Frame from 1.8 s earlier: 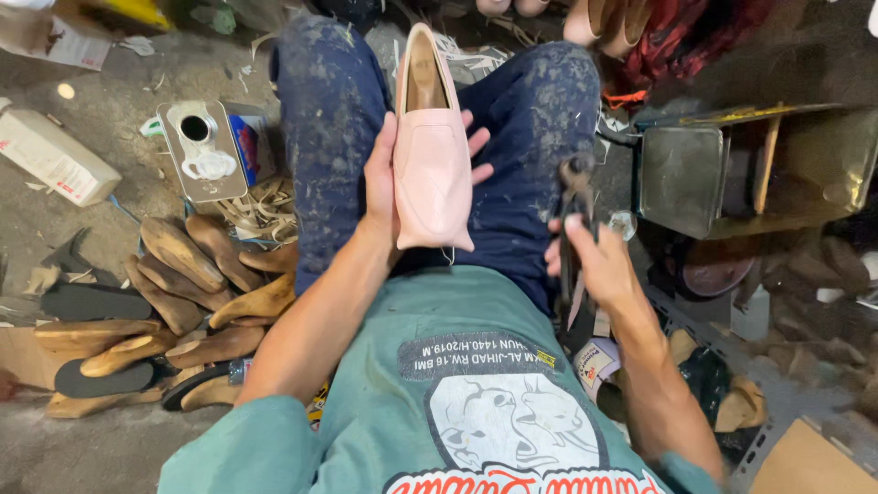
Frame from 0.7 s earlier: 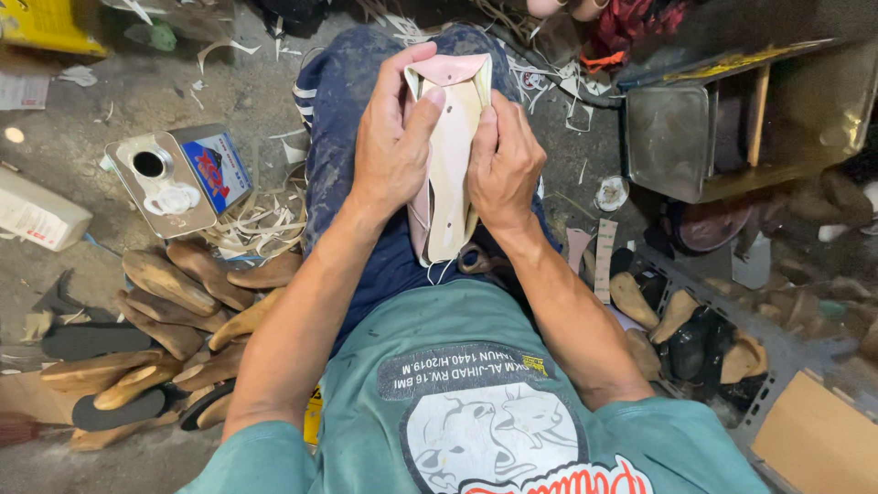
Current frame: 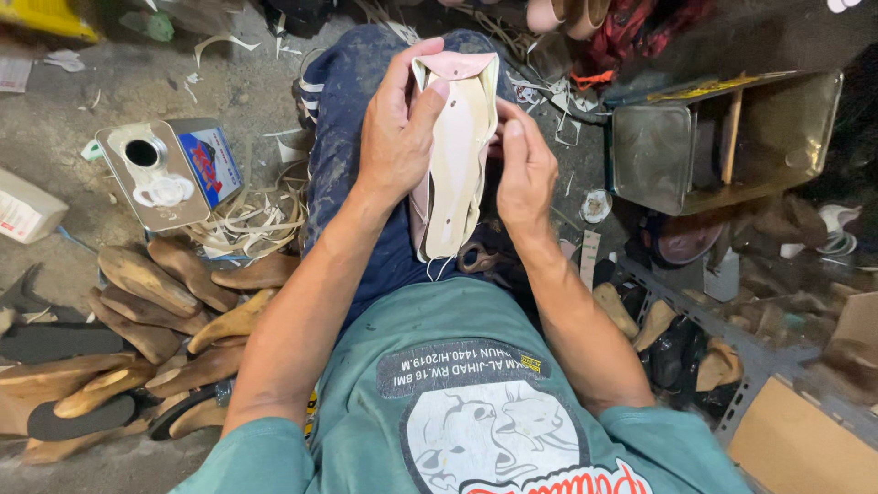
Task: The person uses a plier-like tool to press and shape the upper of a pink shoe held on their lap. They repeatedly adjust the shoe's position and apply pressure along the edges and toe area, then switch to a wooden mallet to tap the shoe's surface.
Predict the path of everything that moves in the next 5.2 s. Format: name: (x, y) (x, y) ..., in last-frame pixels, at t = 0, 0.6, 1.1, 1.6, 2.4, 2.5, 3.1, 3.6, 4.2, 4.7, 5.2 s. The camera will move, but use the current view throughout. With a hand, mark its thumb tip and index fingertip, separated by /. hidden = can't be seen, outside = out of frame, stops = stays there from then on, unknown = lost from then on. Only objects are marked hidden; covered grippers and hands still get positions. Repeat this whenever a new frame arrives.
pink shoe on a wooden last: (454, 154) (456, 155) (437, 123) (430, 136) (420, 170) (417, 166) (415, 139) (409, 147) (413, 154) (421, 136) (428, 140)
dark metal pincers: (483, 261) (483, 261) (588, 250) (541, 150) (561, 198) (559, 190) (545, 161) (534, 210) (536, 181) (542, 156) (533, 167)
left hand: (439, 88)/(440, 48) (462, 140)/(425, 72) (483, 104)/(466, 66) (483, 116)/(486, 75) (474, 186)/(478, 125) (476, 184)/(473, 112) (479, 150)/(483, 90) (480, 147)/(475, 94) (478, 166)/(483, 102) (488, 140)/(498, 85) (487, 143)/(499, 81)
right hand: (513, 126)/(495, 105) (522, 225)/(529, 206) (579, 260)/(539, 261) (559, 178)/(521, 170) (566, 232)/(568, 225) (561, 217)/(568, 223) (551, 188)/(539, 165) (539, 238)/(528, 230) (544, 215)/(539, 192) (555, 190)/(556, 187) (541, 188)/(538, 168)

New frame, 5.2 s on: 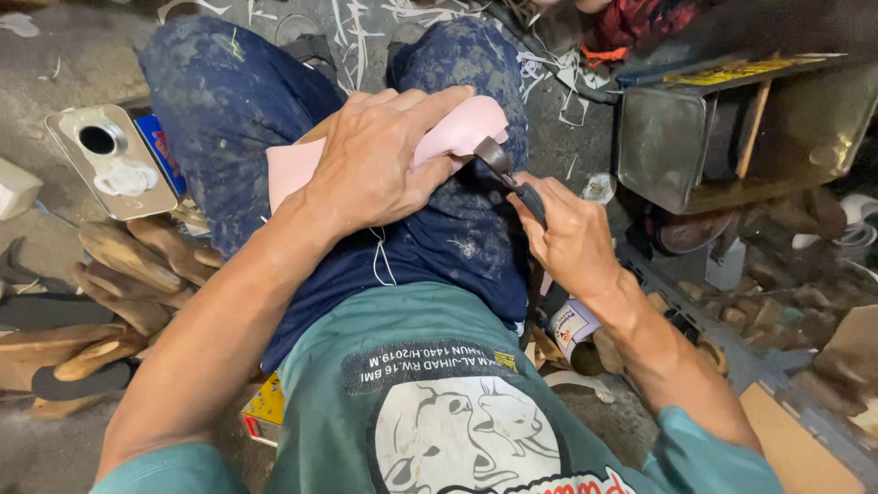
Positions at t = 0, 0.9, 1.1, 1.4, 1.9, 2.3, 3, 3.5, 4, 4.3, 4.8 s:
pink shoe on a wooden last: (388, 154) (394, 145) (402, 148) (404, 151) (388, 139) (371, 167) (391, 202) (376, 180) (384, 181) (378, 197) (362, 167)
dark metal pincers: (512, 181) (517, 182) (516, 152) (500, 150) (487, 219) (438, 251) (449, 288) (445, 258) (452, 248) (436, 262) (425, 237)
left hand: (456, 158)/(472, 88) (469, 117)/(443, 103) (456, 136)/(439, 106) (466, 141)/(451, 95) (331, 220)/(297, 169) (351, 226)/(319, 196) (360, 270)/(356, 233) (363, 236)/(339, 203) (364, 227)/(341, 192) (369, 250)/(338, 198) (352, 212)/(321, 158)
right hand: (520, 202)/(518, 180) (511, 230)/(531, 165) (507, 196)/(522, 149) (506, 183)/(531, 125) (480, 248)/(463, 219) (438, 296)/(426, 271) (456, 334)/(451, 302) (457, 307)/(448, 303) (476, 303)/(474, 328) (452, 303)/(461, 336) (438, 282)/(446, 313)

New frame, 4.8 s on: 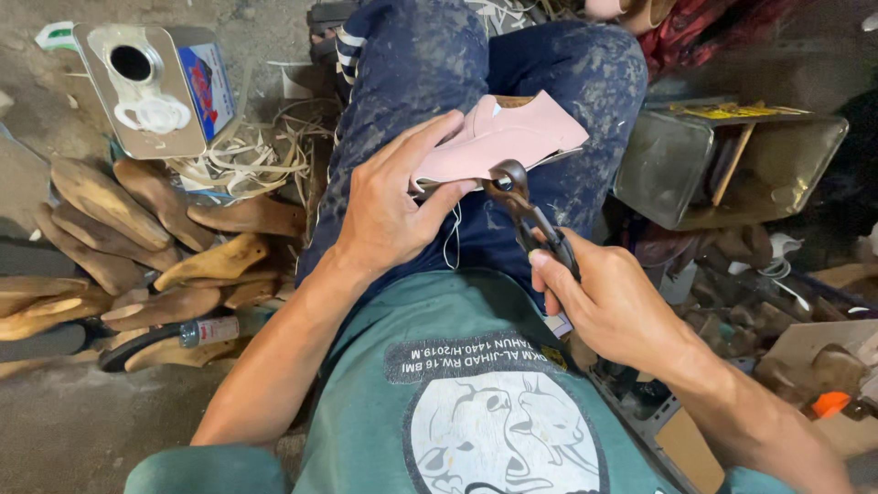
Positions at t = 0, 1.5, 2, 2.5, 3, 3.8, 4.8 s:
pink shoe on a wooden last: (497, 140) (507, 146) (505, 150) (503, 155) (502, 154) (508, 170) (500, 194)
dark metal pincers: (528, 217) (516, 202) (515, 201) (511, 201) (505, 209) (514, 250) (525, 279)
left hand: (471, 182)/(460, 125) (457, 163)/(471, 122) (457, 169)/(465, 136) (450, 166)/(464, 130) (453, 166)/(459, 135) (469, 198)/(477, 183) (469, 247)/(486, 209)
right hand: (538, 260)/(540, 290) (522, 242)/(526, 264) (531, 246)/(533, 272) (519, 243)/(519, 253) (515, 244)/(508, 258) (523, 281)/(521, 246) (534, 316)/(527, 308)

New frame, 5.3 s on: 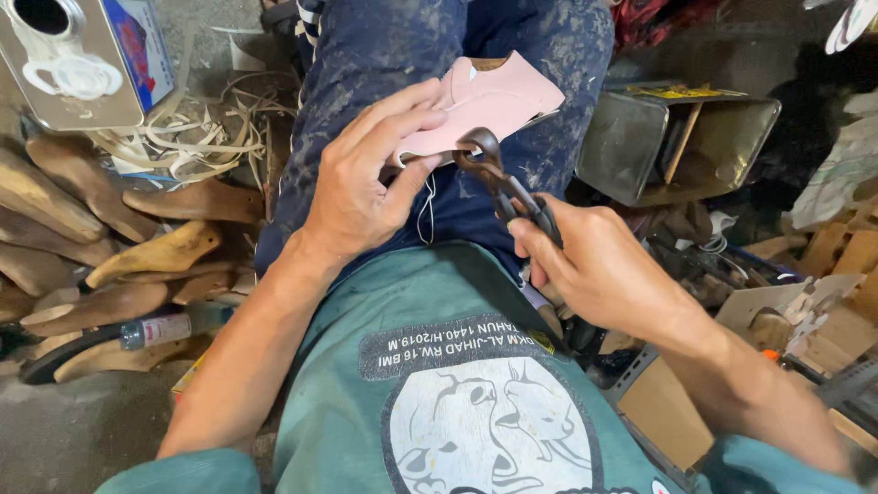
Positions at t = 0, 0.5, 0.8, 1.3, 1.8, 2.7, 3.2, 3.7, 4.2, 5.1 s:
pink shoe on a wooden last: (483, 107) (479, 93) (479, 85) (473, 93) (478, 105) (494, 124) (489, 129) (491, 115) (490, 110) (498, 136)
dark metal pincers: (503, 182) (501, 174) (496, 177) (490, 200) (489, 196) (507, 169) (508, 184) (497, 181) (482, 187) (472, 231)
left hand: (438, 152)/(440, 120) (425, 136)/(432, 62) (421, 129)/(439, 71) (423, 146)/(413, 75) (447, 152)/(443, 100) (448, 154)/(456, 117) (456, 173)/(460, 136) (446, 149)/(453, 111) (456, 168)/(443, 104) (448, 155)/(449, 107)
right hand: (520, 227)/(527, 255) (509, 209)/(516, 232) (506, 201)/(509, 218) (495, 220)/(503, 244) (495, 213)/(505, 226) (526, 221)/(523, 183) (518, 237)/(523, 247) (507, 214)/(507, 219) (495, 214)/(503, 218) (716, 40)/outside

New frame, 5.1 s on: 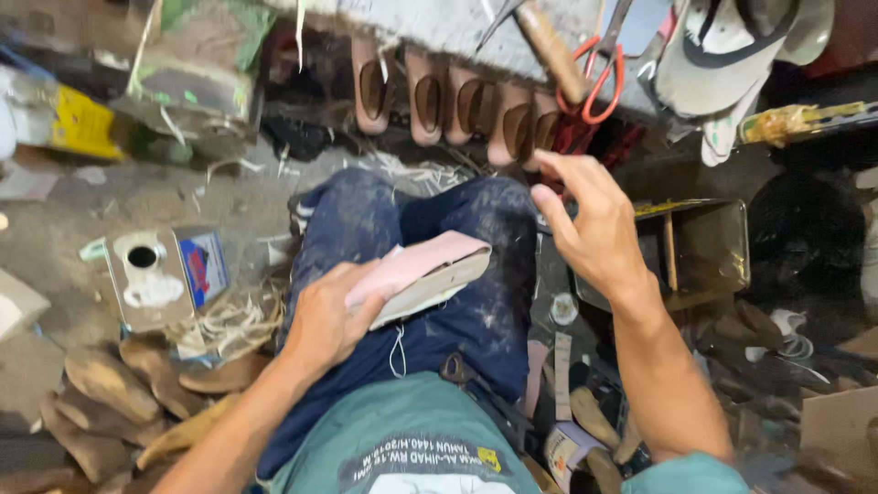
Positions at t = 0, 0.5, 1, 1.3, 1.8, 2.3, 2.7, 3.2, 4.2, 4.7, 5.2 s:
pink shoe on a wooden last: (423, 274) (414, 258) (413, 259) (412, 257) (413, 259) (414, 244) (408, 245) (406, 248) (405, 249) (411, 258) (416, 253)
wooden-handled cobbler's hammer: (543, 41) outside outside outside outside outside outside outside outside outside (504, 31)
left hand: (382, 295)/(382, 260) (375, 276)/(370, 253) (377, 275)/(372, 252) (378, 277)/(371, 251) (379, 275)/(373, 253) (381, 271)/(373, 245) (394, 276)/(380, 243) (401, 282)/(383, 246) (398, 281)/(385, 250) (400, 279)/(381, 243) (400, 277)/(382, 242)
right hand: (535, 186)/(532, 155) outside outside outside outside outside (403, 262)/(396, 261) (408, 267)/(407, 271) (402, 270)/(402, 273) (601, 54)/(586, 64) unknown

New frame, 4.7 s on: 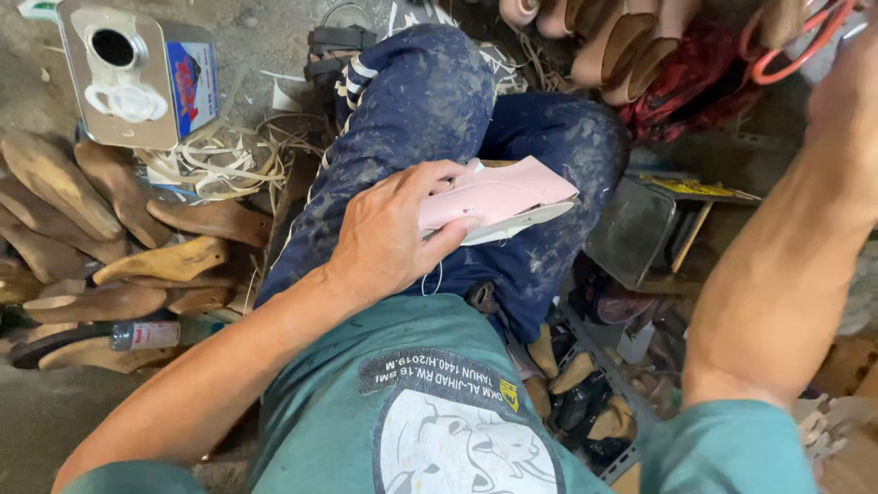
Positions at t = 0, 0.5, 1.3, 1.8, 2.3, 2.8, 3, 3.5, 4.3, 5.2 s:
pink shoe on a wooden last: (491, 200) (497, 195) (501, 194) (496, 196) (489, 206) (488, 212) (487, 213) (489, 205) (472, 205) (475, 204)
wooden-handled cobbler's hammer: (782, 21) (702, 117) (594, 248) (580, 219) (550, 192) (585, 234) (547, 216) (644, 137) (566, 187) (507, 228)
left hand: (469, 221)/(460, 169) (469, 217)/(461, 166) (461, 224)/(450, 159) (459, 226)/(448, 157) (460, 235)/(455, 154) (446, 224)/(455, 151) (442, 230)/(454, 153) (437, 244)/(452, 156) (431, 221)/(442, 146) (421, 215)/(424, 117)

